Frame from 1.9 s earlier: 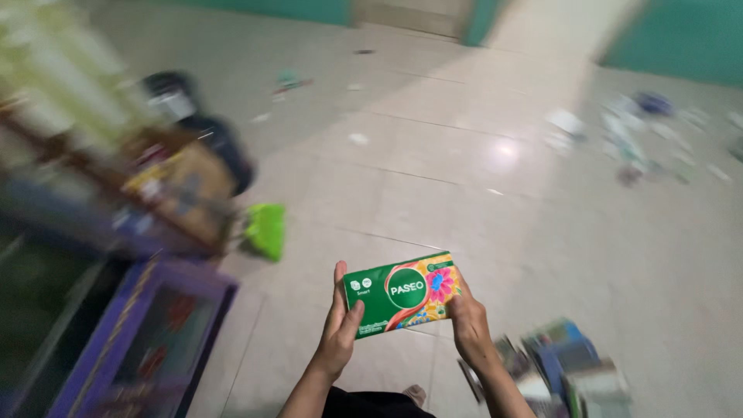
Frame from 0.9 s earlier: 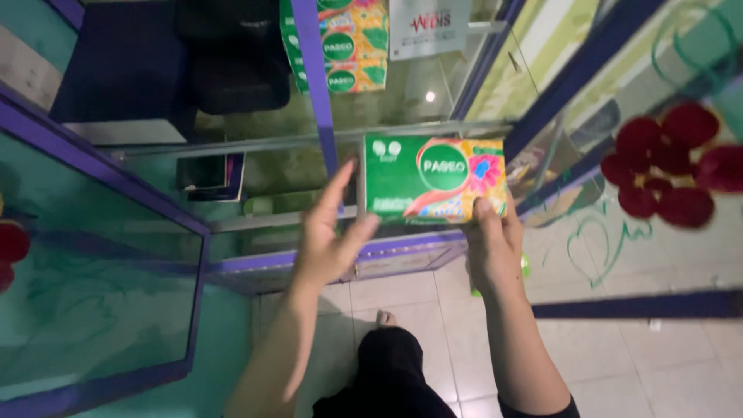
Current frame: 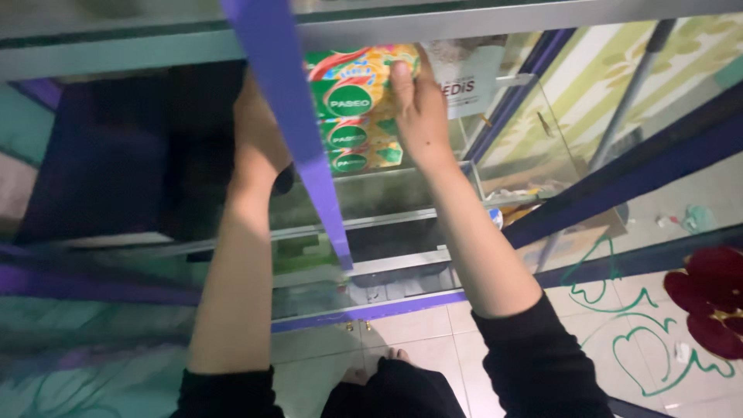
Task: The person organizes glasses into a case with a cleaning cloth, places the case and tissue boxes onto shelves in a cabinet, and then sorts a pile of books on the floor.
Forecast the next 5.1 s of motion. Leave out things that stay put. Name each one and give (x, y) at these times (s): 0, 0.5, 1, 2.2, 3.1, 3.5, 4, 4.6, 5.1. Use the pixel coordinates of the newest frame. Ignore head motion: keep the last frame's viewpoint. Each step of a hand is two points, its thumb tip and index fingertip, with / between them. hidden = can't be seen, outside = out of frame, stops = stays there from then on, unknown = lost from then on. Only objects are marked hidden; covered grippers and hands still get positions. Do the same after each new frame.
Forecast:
green Paseo tissue pack: (354, 79) (420, 72) hidden hidden hidden hidden hidden hidden hidden
left hand: (311, 97)/(288, 51) (267, 124)/(237, 85) unknown
right hand: (398, 66)/(397, 61) (437, 197)/(494, 147) outside outside outside outside outside outside outside

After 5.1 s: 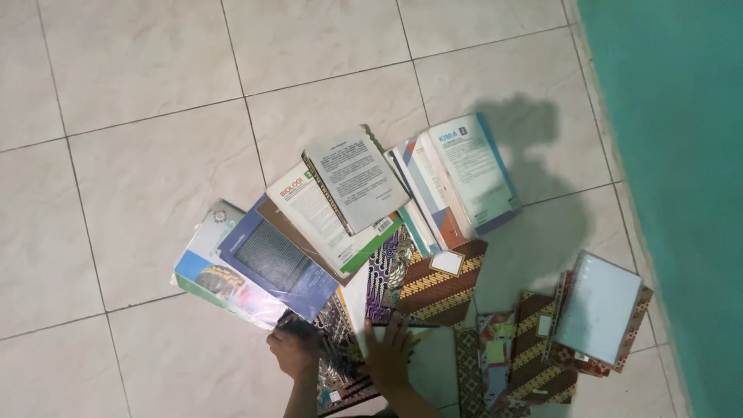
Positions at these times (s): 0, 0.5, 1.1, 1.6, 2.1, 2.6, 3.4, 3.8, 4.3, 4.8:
purple-blue Matematika textbook with red title band: (279, 259) (276, 270) (276, 269) (272, 280) (273, 278) (271, 286) (251, 286) (356, 277) (371, 291) (369, 297)
blue and yellow Matematika 2 textbook: (223, 273) (223, 273) (223, 273) (223, 273) (223, 273) (223, 273) (223, 273) (223, 273) (241, 270) (230, 274)
green Pendidikan Agama Islam textbook: (200, 291) (200, 291) (200, 291) (200, 291) (200, 291) (200, 291) (200, 291) (200, 291) (197, 307) (213, 278)
left hand: (320, 330)/(281, 329) (298, 311)/(266, 320) (296, 291)/(279, 303) (292, 299)/(292, 299) (292, 297)/(291, 301) (291, 302)/(286, 305) (245, 302)/(235, 298) (327, 313)/(325, 305) (248, 304)/(247, 313) (248, 292)/(236, 312)
right hand: (354, 369)/(367, 320) (360, 374)/(370, 321) (364, 375)/(372, 323) (359, 375)/(365, 323) (354, 381)/(364, 327) (361, 379)/(372, 337) (345, 359)/(360, 320) (364, 335)/(368, 313) (391, 334)/(393, 326) (390, 340)/(393, 329)

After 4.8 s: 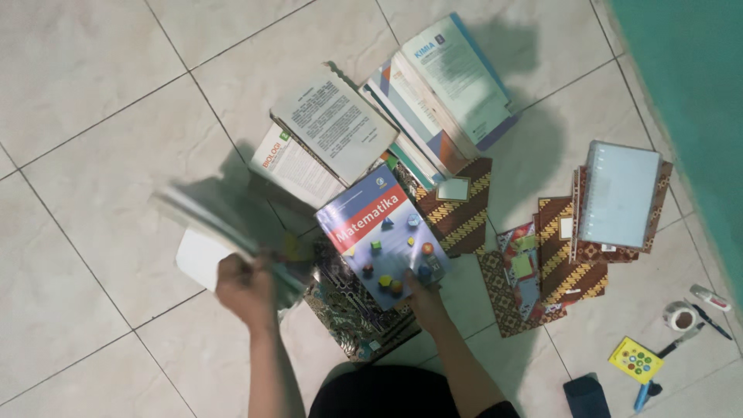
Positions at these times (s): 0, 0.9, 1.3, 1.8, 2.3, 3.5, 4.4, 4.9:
blue and yellow Matematika 2 textbook: (241, 238) (317, 194) (323, 217) stops
green Pendidikan Agama Islam textbook: (226, 244) (284, 237) (274, 235) (285, 238) (308, 209) (309, 189) (284, 160) (359, 250)
left hand: (263, 252)/(256, 272) (245, 308)/(249, 312) (315, 300)/(299, 287) (287, 261)/(272, 262) (323, 234)/(320, 240) (336, 224)/(279, 225) (281, 194)/(274, 178) (327, 250)/(303, 241)
right hand: (409, 272)/(412, 262) (410, 269)/(409, 261) (413, 268)/(412, 257) (414, 278)/(413, 277) (398, 316)/(419, 307) (393, 305)/(408, 292) (368, 282)/(388, 265) (377, 242)/(398, 220)

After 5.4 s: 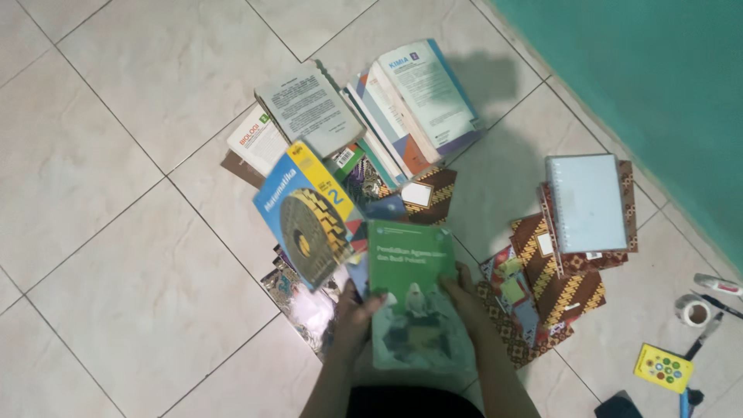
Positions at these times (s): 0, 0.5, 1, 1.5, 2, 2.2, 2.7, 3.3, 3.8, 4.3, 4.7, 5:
purple-blue Matematika textbook with red title band: (381, 221) (459, 235) (445, 318) hidden hidden hidden (374, 248) (387, 263) (387, 263) hidden hidden hidden
blue and yellow Matematika 2 textbook: (310, 214) (310, 214) (310, 214) (310, 214) (310, 214) (310, 214) (310, 214) (281, 212) (286, 223) (397, 260) (374, 256) (361, 249)
green Pendidikan Agama Islam textbook: (417, 294) (470, 319) (448, 291) (445, 284) (417, 271) (386, 260) (420, 272) (458, 263) (444, 261) (508, 266) (431, 263) (403, 262)
left hand: (381, 295)/(375, 279) (433, 322)/(428, 291) (396, 302)/(396, 272) (415, 275)/(402, 259) (371, 299)/(371, 276) (345, 291)/(343, 268) (387, 308)/(374, 279) (286, 248)/(259, 251) (289, 256)/(266, 245) (371, 288)/(359, 271) (368, 282)/(355, 275) (375, 285)/(353, 277)
right hand: (440, 278)/(444, 265) (496, 309)/(497, 290) (462, 301)/(464, 287) (473, 287)/(473, 270) (441, 268)/(448, 251) (415, 256)/(426, 239) (443, 274)/(448, 263) (487, 273)/(490, 258) (473, 267)/(476, 251) (538, 278)/(546, 265) (467, 268)/(471, 252) (429, 264)/(435, 253)

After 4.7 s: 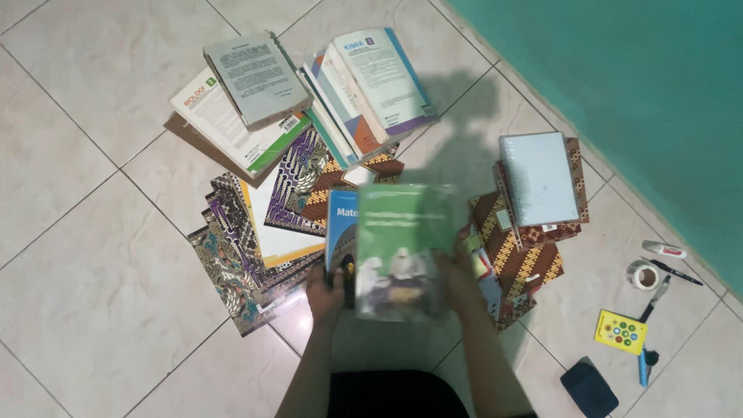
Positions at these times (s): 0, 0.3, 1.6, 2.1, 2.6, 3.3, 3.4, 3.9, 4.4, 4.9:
purple-blue Matematika textbook with red title band: hidden hidden (402, 288) (372, 295) (383, 302) (387, 299) (388, 302) (382, 300) (399, 251) (404, 261)
blue and yellow Matematika 2 textbook: (344, 242) (330, 235) (435, 316) (370, 276) (381, 289) (388, 286) (388, 289) (384, 284) (394, 188) (441, 195)
green Pendidikan Agama Islam textbook: (404, 251) (376, 251) (456, 276) (377, 266) (384, 276) (385, 274) (386, 276) (381, 276) (391, 186) (398, 197)
left hand: (341, 271)/(328, 265) (348, 274)/(326, 267) (372, 283)/(353, 264) (352, 302)/(339, 271) (355, 305)/(339, 249) (325, 300)/(340, 252) (329, 284)/(344, 254) (348, 275)/(350, 255) (346, 217)/(358, 218) (384, 259)/(356, 235)
right hand: (439, 254)/(444, 239) (402, 252)/(408, 241) (432, 295)/(439, 267) (418, 317)/(413, 278) (412, 294)/(410, 271) (418, 281)/(415, 257) (419, 284)/(416, 256) (408, 293)/(413, 260) (426, 246)/(435, 232) (425, 268)/(430, 256)

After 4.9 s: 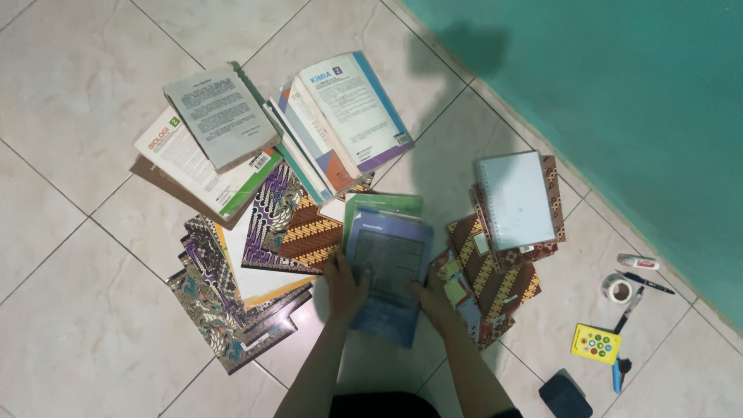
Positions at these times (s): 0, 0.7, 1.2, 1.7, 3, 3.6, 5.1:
purple-blue Matematika textbook with red title band: (388, 275) (477, 297) (477, 299) (482, 298) (479, 298) (476, 299) (404, 253)
blue and yellow Matematika 2 textbook: (422, 213) (491, 225) (492, 229) hidden hidden hidden (407, 192)
green Pendidikan Agama Islam textbook: (381, 207) (390, 258) (398, 265) (402, 269) (404, 252) (399, 251) hidden
left hand: (368, 273)/(337, 248) (358, 266)/(348, 264) (371, 277)/(374, 271) (383, 281)/(385, 271) (427, 302)/(417, 276) (399, 313)/(399, 299) (384, 251)/(365, 237)
right hand: (410, 282)/(416, 268) (499, 300)/(507, 284) (499, 304)/(504, 286) (501, 306)/(506, 292) (500, 308)/(504, 296) (498, 309)/(503, 298) (427, 265)/(446, 250)

